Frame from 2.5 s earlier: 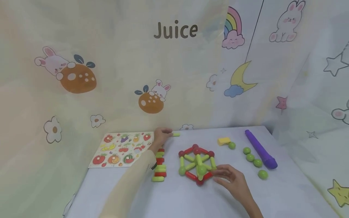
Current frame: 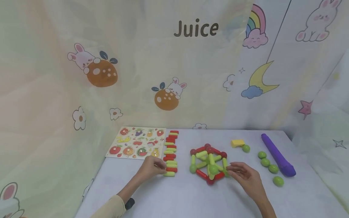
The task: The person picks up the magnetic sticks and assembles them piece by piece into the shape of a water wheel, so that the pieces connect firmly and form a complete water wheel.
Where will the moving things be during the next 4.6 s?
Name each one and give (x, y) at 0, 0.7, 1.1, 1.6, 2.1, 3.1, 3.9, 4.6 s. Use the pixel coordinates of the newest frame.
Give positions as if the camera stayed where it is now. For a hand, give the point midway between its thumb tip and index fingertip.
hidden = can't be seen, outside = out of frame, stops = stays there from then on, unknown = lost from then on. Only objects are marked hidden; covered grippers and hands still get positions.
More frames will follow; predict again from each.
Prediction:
green magnetic stick: (201, 154) (201, 154) (201, 154) (201, 154) (201, 154) (203, 156) (208, 158) (210, 158)
green magnetic stick: (170, 174) (183, 167) (193, 161) (194, 163) (194, 163) (200, 169) hidden hidden
green magnetic ball: (278, 181) (278, 181) (278, 181) (278, 181) (277, 180) (243, 171) (209, 168) (211, 167)
left hand: (169, 170) (181, 169) (194, 160) (198, 161) (195, 163) (200, 170) (202, 172) (196, 166)
right hand: (232, 170) (234, 169) (237, 171) (243, 171) (280, 178) (246, 174) (211, 171) (212, 170)

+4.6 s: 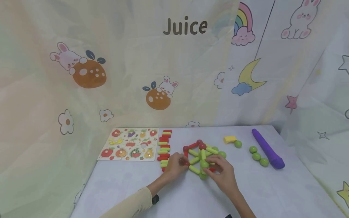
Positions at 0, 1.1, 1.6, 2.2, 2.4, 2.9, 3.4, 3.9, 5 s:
green magnetic ball: (204, 164) (211, 168) stops
red magnetic stick: hidden hidden (168, 170) (173, 172) (181, 166) (197, 151) stops
green magnetic stick: (164, 165) (164, 165) (164, 165) (164, 165) (164, 165) (164, 165) (164, 165) (166, 166) (189, 165)
left hand: (190, 165) (184, 166) (166, 172) (173, 173) (181, 167) (195, 153) (178, 154) (163, 167) (188, 163)
right hand: (206, 167) (225, 166) stops

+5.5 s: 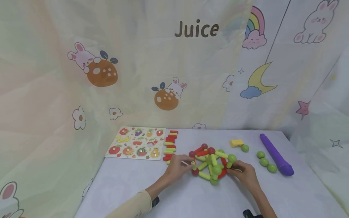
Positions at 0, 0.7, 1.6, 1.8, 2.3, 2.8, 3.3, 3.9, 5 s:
green magnetic stick: (214, 160) (214, 159) (216, 157) (218, 157) (223, 158) stops
green magnetic ball: (217, 171) (219, 168) (225, 164) (228, 163) (234, 162) stops
red magnetic stick: (202, 153) (202, 153) (204, 157) (206, 159) (212, 163) (213, 163) stops
green magnetic stick: (194, 166) (197, 165) (204, 172) (209, 174) (218, 178) (219, 178) hidden hidden hidden
green magnetic ball: (272, 168) (272, 168) (272, 168) (272, 168) (272, 167) (256, 165) (220, 171) (220, 172) (219, 174)
left hand: (196, 164) (197, 163) (194, 166) (196, 171) (202, 177) (212, 165) (218, 165) (216, 165) (171, 164)
right hand: (230, 169) (229, 165) (234, 157) (254, 159) (275, 167) (258, 167) (223, 173) (222, 174) (231, 173)

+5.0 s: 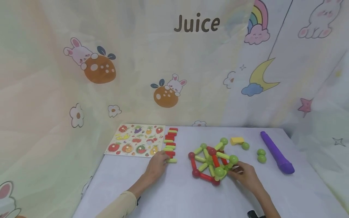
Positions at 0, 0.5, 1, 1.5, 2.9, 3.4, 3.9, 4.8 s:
green magnetic stick: (172, 161) (192, 159) (206, 157) (205, 157) (205, 157) (205, 157) (205, 157) (203, 159)
red magnetic stick: (168, 157) (168, 157) (168, 157) hidden (195, 165) (196, 168) (196, 170) (197, 173)
left hand: (171, 162) (189, 162) (204, 160) (191, 158) (200, 164) (201, 166) (194, 161) (192, 168)
right hand: (231, 171) (230, 170) (230, 171) (230, 171) (230, 171) (232, 170) (263, 159) (262, 161)

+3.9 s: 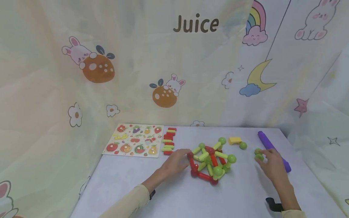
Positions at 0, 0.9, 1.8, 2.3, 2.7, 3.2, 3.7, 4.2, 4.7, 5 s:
green magnetic stick: (221, 155) (218, 155) (217, 146) (217, 146) (217, 145) (217, 146) (217, 148) (216, 151) stops
green magnetic ball: (232, 159) (228, 156) (225, 143) (225, 142) (225, 143) (225, 143) (226, 147) (226, 151) stops
red magnetic stick: (214, 160) (212, 161) (217, 153) (217, 153) (218, 154) (217, 154) (216, 157) (214, 160) stops
green magnetic ball: (218, 171) (218, 171) (224, 164) (228, 159) (228, 160) (228, 160) (226, 164) (222, 169) stops
red magnetic stick: (195, 169) (195, 172) (207, 172) hidden hidden hidden hidden hidden hidden hidden
green magnetic ball: (259, 158) (256, 160) (215, 165) (210, 166) (209, 166) (209, 167) (206, 169) (201, 171) (198, 172) hidden
red magnetic stick: (168, 153) (168, 153) (168, 153) (168, 153) (168, 153) (168, 153) (170, 154) (172, 156) (196, 163) (211, 172)
left hand: (193, 160) (191, 167) (197, 172) (198, 172) (199, 171) (194, 172) (169, 158) (173, 158) (196, 165) (211, 174)
right hand: (261, 158) (259, 160) (218, 167) (211, 169) (228, 156) (226, 154) (226, 159) (223, 164) (220, 165) (220, 165)

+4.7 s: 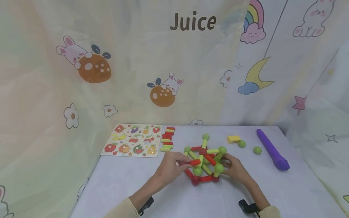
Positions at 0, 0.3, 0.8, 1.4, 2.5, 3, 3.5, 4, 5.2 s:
red magnetic stick: (210, 159) (210, 159) (210, 159) (210, 159) (210, 160) (207, 158) (201, 154) (200, 153) hidden
green magnetic ball: (219, 168) (219, 168) (219, 168) (218, 168) (218, 169) (209, 169) (194, 160) (192, 159) hidden
green magnetic stick: (201, 160) (201, 158) (201, 158) (200, 158) (199, 161) (197, 154) (197, 145) stops
green magnetic ball: (197, 171) hidden hidden hidden (196, 171) (189, 159) (187, 143) stops
red magnetic stick: (195, 163) (210, 171) (211, 171) (208, 171) (207, 170) (199, 164) (191, 151) (189, 150) hidden
green magnetic stick: (165, 150) (165, 150) (165, 150) (165, 150) (165, 150) (165, 150) (165, 150) (166, 150) (204, 161)
left hand: (194, 165) (210, 174) (211, 174) (209, 172) (198, 175) (190, 171) (185, 154) (165, 150) (202, 162)
right hand: (219, 164) (219, 164) (219, 164) (219, 164) (220, 164) (223, 170) (215, 177) stops

